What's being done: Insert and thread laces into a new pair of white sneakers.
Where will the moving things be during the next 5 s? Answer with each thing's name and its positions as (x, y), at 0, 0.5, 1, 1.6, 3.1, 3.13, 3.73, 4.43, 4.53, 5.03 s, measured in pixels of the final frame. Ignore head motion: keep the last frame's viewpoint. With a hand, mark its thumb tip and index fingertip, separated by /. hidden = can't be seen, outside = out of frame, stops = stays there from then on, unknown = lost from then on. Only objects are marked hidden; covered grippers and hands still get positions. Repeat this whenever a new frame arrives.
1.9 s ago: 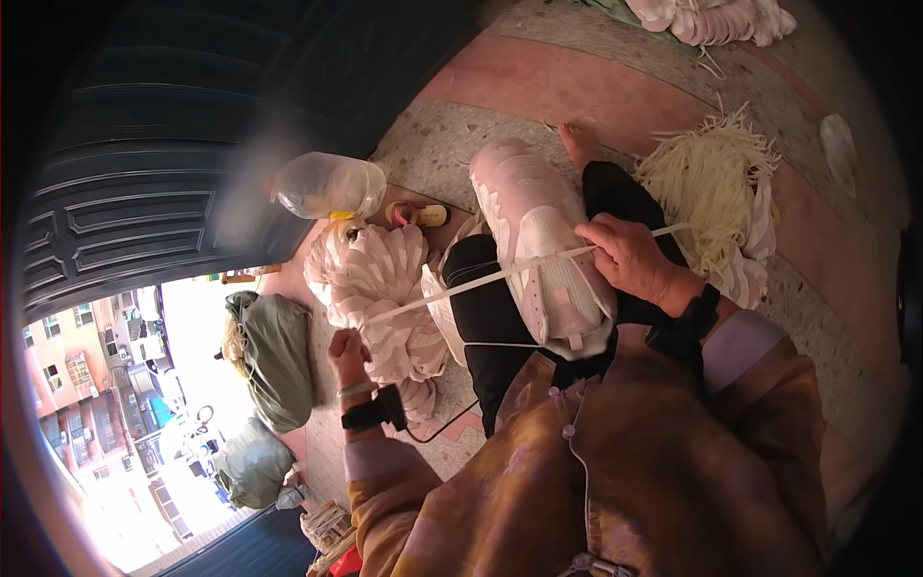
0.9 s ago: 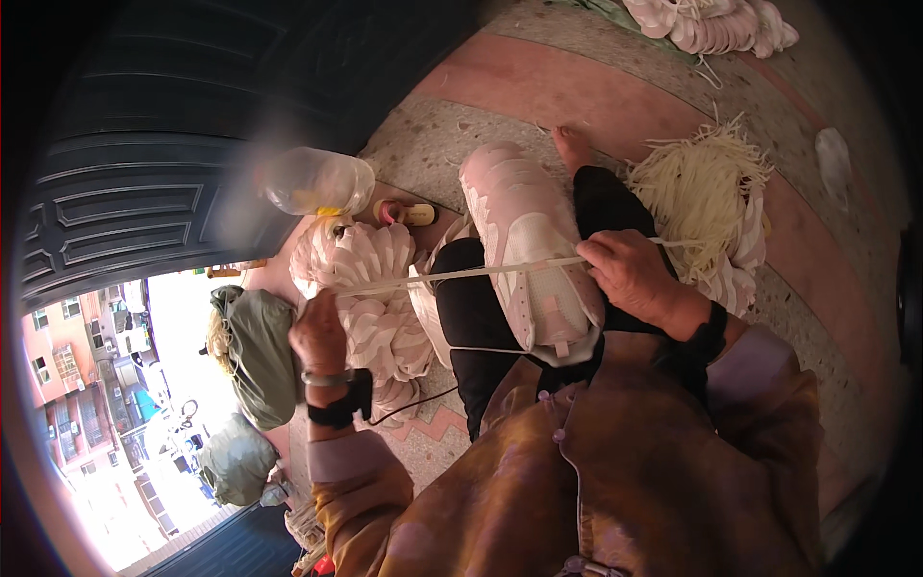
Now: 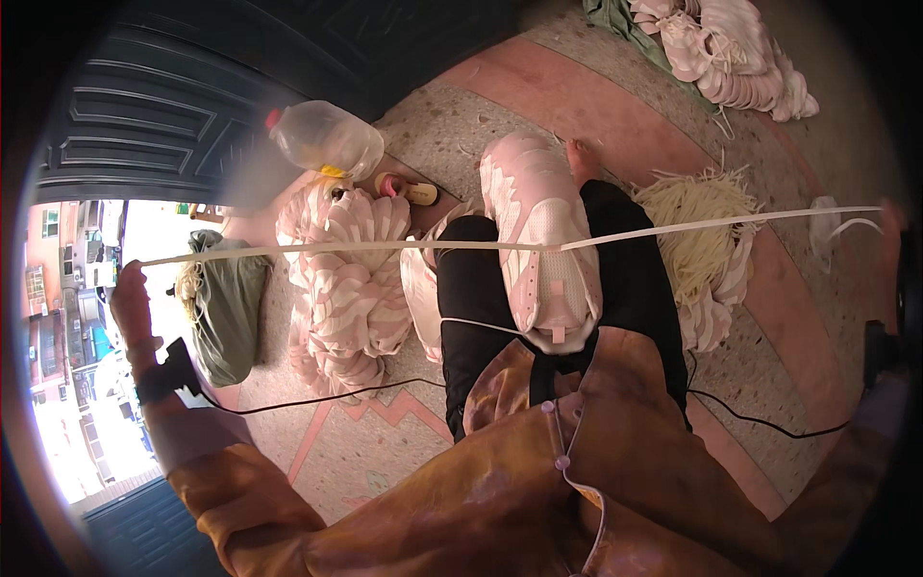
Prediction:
white and pink sneaker upper: (542, 237) (542, 237) (542, 237) (542, 237) (541, 235) (544, 235) (533, 233) (534, 228) (534, 227) (526, 221)
flat white shoelace: (545, 248) (565, 234) (560, 241) (550, 249) (545, 249) (545, 249) (529, 252) (509, 226) (508, 221) (510, 210)
left hand: (136, 292)/(137, 281) (92, 269)/(99, 267) (100, 301)/(105, 306) (434, 282)/(433, 292) (502, 249)/(503, 256) (487, 241)/(490, 252) (521, 256)/(526, 260) (522, 241)/(518, 246) (524, 239)/(519, 240) (525, 230)/(518, 229)
right hand: (604, 150)/(601, 138) (580, 127)/(579, 119) (552, 134)/(553, 125) (647, 253)/(645, 263) (577, 246)/(587, 243) (579, 247)/(590, 245) (562, 279)/(546, 264) (559, 271)/(539, 240) (557, 265)/(537, 235) (550, 251)/(533, 230)

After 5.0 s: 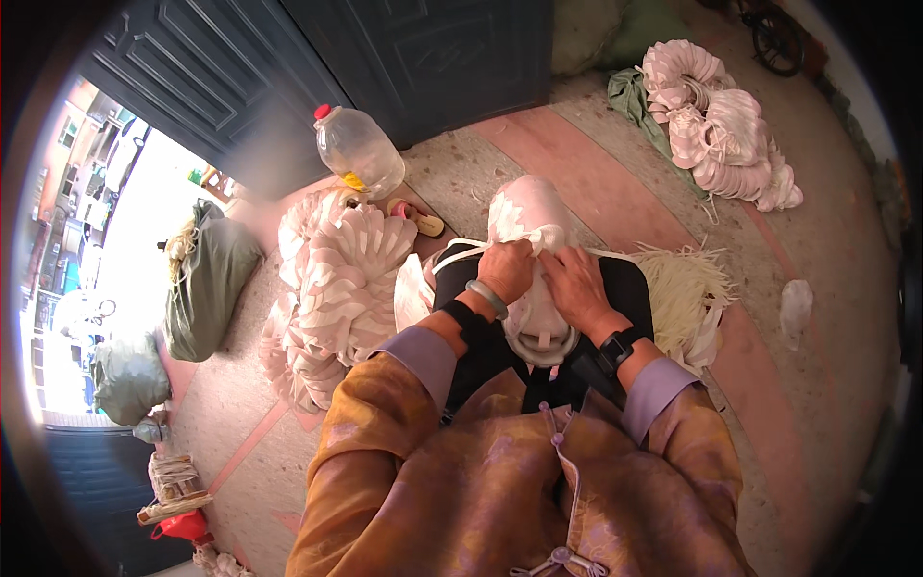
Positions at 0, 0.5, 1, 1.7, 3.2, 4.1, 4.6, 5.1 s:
white and pink sneaker upper: (534, 252) (540, 259) (536, 258) (537, 257) (543, 269) stops
flat white shoelace: (525, 238) (513, 247) (515, 248) (504, 245) (558, 297) (547, 283) (547, 285) (564, 306)
left hand: (532, 258)/(525, 257) (539, 298)/(529, 249) (519, 285)/(518, 272) (514, 279)/(525, 274) (524, 287)/(530, 268) (523, 246)/(526, 249) (519, 253)/(519, 263) (526, 285)/(529, 267)
right hand: (551, 276)/(541, 255) (554, 276)/(548, 255) (534, 283)/(543, 251) (539, 280)/(539, 281) (700, 428)/(702, 429) (569, 302)/(574, 302) (573, 307)/(581, 311) (638, 384)/(635, 374)

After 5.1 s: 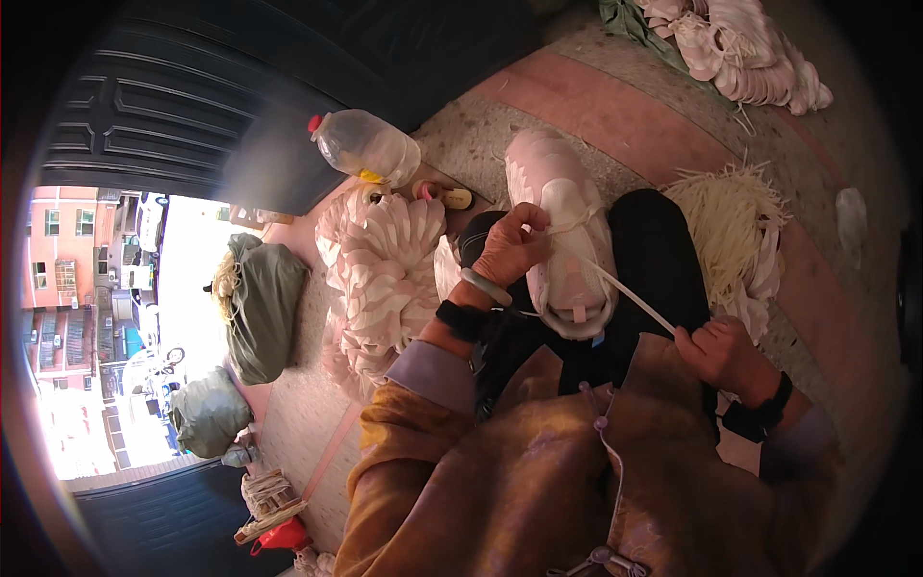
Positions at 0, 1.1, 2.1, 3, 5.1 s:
flat white shoelace: (591, 265) (586, 226) (588, 225) (561, 239) (575, 240)
left hand: (548, 249)/(547, 228) (581, 229)/(531, 162) (565, 263)/(557, 268) (293, 377)/(298, 380) (340, 254)/(341, 243)
right hand: (688, 341)/(683, 331) (595, 232)/(596, 224) (604, 243)/(599, 213) (594, 211)/(597, 200) unknown

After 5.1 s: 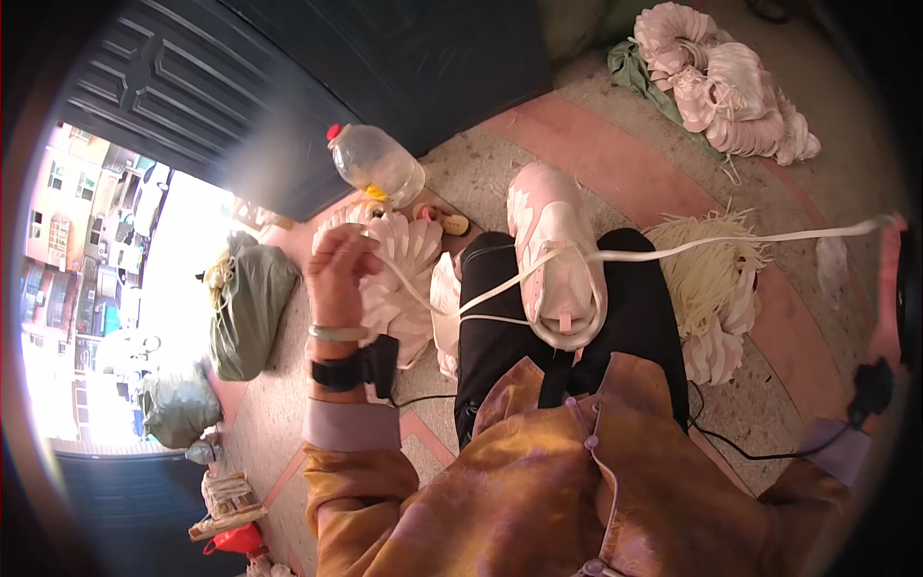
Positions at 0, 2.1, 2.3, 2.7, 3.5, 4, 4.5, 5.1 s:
flat white shoelace: (562, 254) (577, 282) (567, 274) (555, 253) (557, 259) (567, 264) (574, 247) (568, 257)
left hand: (354, 241)/(357, 232) (619, 366)/(608, 370) (629, 364)/(618, 370) (615, 343)/(600, 348) (645, 361)/(641, 354) (656, 360)/(664, 346) (554, 317)/(573, 315) (463, 290)/(455, 296)

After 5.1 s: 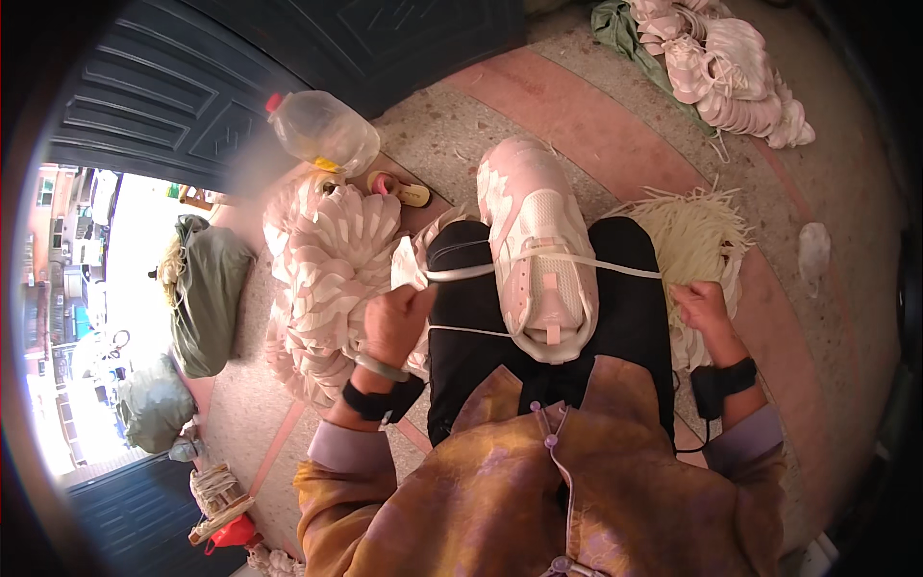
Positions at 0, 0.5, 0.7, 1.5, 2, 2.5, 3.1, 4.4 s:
left hand: (427, 296)/(417, 303) (472, 284)/(475, 270) (406, 308)/(405, 305) (201, 322)/(206, 333) (496, 300)/(489, 320) (493, 241)/(497, 256) (500, 266)/(506, 266) (509, 257)/(506, 260)
right hand: (669, 285)/(674, 298) (638, 285)/(635, 275) (721, 290)/(718, 285) (841, 278)/(844, 270) (595, 276)/(596, 281) (581, 238)/(577, 233) (579, 241)/(581, 237) (713, 423)/(709, 430)

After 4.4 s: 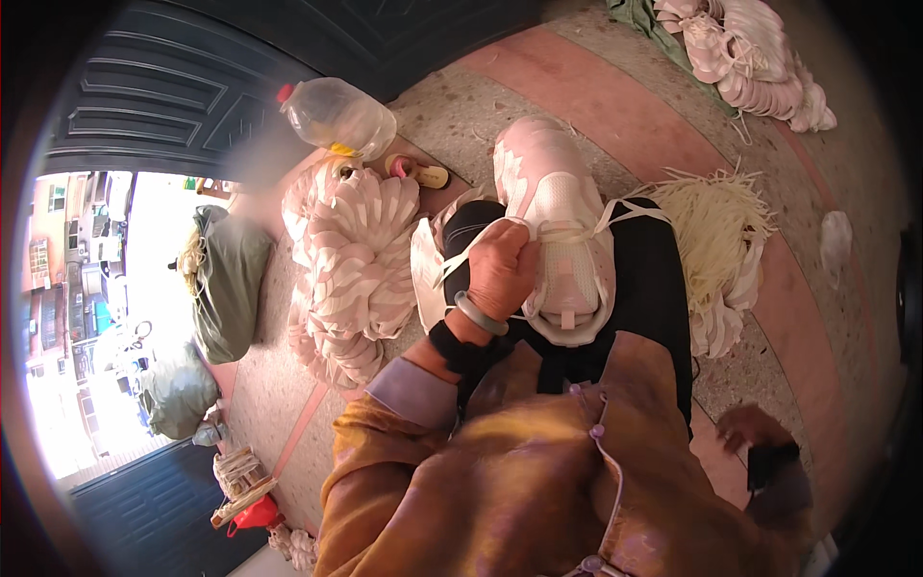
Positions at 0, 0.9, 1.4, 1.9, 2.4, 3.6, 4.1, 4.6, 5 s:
flat white shoelace: (562, 231) (547, 231) (539, 237) (576, 257) (577, 250) (562, 244) (563, 242) (583, 269) (572, 256)
left hand: (531, 240)/(527, 243) (545, 268)/(533, 227) (532, 260)/(539, 230) (536, 263)/(523, 223) (525, 223)/(507, 225) (518, 225)/(523, 214) (503, 220)/(511, 230) (562, 270)/(550, 237) (541, 308)/(526, 286)
right hand: (730, 417)/(726, 424) (555, 260)/(555, 251) (550, 252)/(552, 243) (696, 336)/(703, 339) (698, 321)/(702, 311) (609, 286)/(618, 282) (623, 296)/(630, 298) (698, 363)/(701, 366) (605, 317)/(620, 264)

